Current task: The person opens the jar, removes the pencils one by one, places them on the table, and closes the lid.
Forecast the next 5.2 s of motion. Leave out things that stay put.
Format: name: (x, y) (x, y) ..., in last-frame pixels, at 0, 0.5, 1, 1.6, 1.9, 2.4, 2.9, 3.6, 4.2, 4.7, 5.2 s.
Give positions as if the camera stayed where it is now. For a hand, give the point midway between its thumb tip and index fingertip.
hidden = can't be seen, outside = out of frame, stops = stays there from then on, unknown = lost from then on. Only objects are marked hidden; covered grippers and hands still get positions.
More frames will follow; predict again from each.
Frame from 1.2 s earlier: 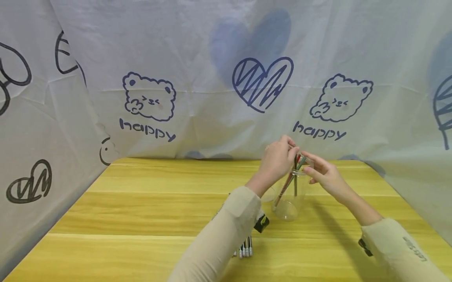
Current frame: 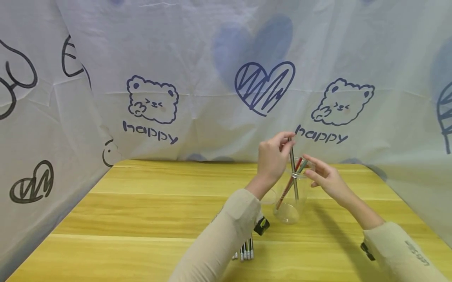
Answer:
black striped pencil: (294, 172) (288, 156) (277, 145) (262, 139) (254, 150) (240, 176) (228, 202) (226, 219) (227, 224) (228, 205) (228, 205)
left hand: (290, 138) (279, 128) (261, 118) (243, 114) (237, 123) (230, 146) (224, 170) (225, 191) (228, 196) (231, 188) (264, 163)

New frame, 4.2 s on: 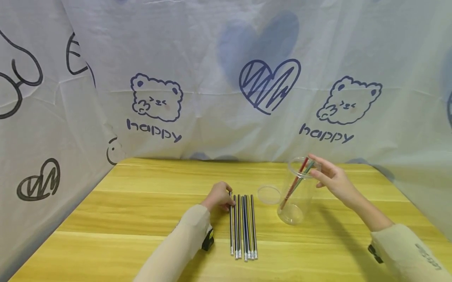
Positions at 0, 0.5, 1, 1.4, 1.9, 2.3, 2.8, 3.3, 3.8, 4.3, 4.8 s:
red pencil: (295, 183) (295, 183) (295, 183) (295, 183) (296, 182) (296, 182) (297, 183) (306, 169) (302, 160) (296, 146) (290, 134)
left hand: (232, 195) (234, 187) (269, 162) (291, 156) (303, 158) (304, 163) (302, 157) (302, 143) (295, 133) (287, 124) (273, 112)

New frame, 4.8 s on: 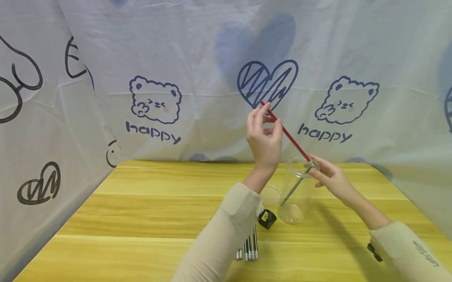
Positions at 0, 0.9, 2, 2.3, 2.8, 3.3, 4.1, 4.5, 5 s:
red pencil: (288, 135) (261, 146) (231, 189) (227, 196) (226, 210) (227, 217) (227, 224) (229, 225) (227, 203)
left hand: (271, 113) (246, 120) (225, 157) (222, 166) (224, 180) (225, 187) (227, 195) (227, 195) (232, 183)

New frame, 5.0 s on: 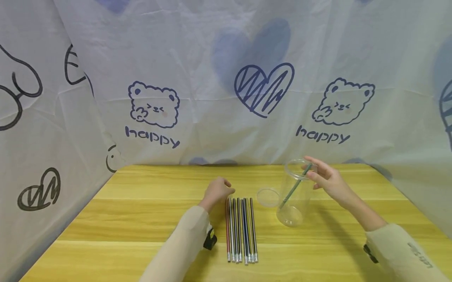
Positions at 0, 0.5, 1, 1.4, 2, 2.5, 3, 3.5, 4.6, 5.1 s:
green pencil: (297, 185) (297, 185) (297, 185) (297, 185) (297, 185) (296, 185) (294, 185) (292, 183) (282, 157) (271, 151)
left hand: (231, 186) (242, 171) (260, 157) (280, 154) (303, 163) (305, 165) (302, 165) (296, 165) (259, 126) (244, 125)

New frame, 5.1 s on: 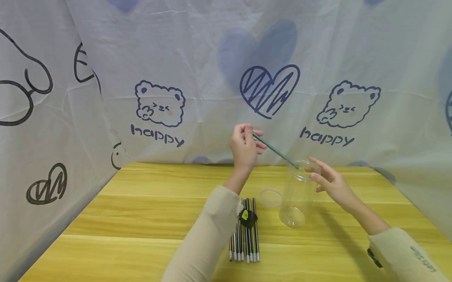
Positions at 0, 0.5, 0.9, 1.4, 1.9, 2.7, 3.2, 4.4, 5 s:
green pencil: (276, 151) (268, 151) (252, 157) (238, 169) (233, 199) (227, 222) (227, 225) (230, 250) (230, 250)
left hand: (249, 126) (239, 126) (226, 136) (217, 148) (222, 171) (225, 192) (226, 196) (237, 196) (260, 200)

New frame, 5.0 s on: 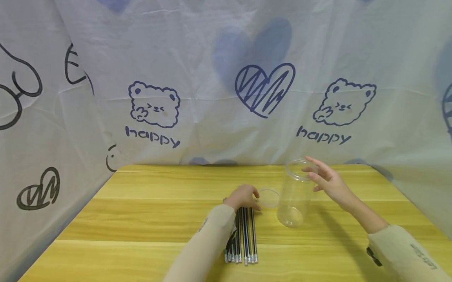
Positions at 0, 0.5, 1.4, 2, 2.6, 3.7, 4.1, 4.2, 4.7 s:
clear round lid: (268, 197) (269, 198) (265, 196) (264, 183) (266, 177) (256, 162) (269, 161) (274, 165) (281, 169)
left hand: (257, 200) (259, 203) (257, 199) (260, 178) (259, 172) (252, 157) (269, 161) (272, 162) (279, 166)
right hand: (301, 163) (302, 163) (302, 163) (298, 170) (296, 175) (283, 174) (280, 175) stops

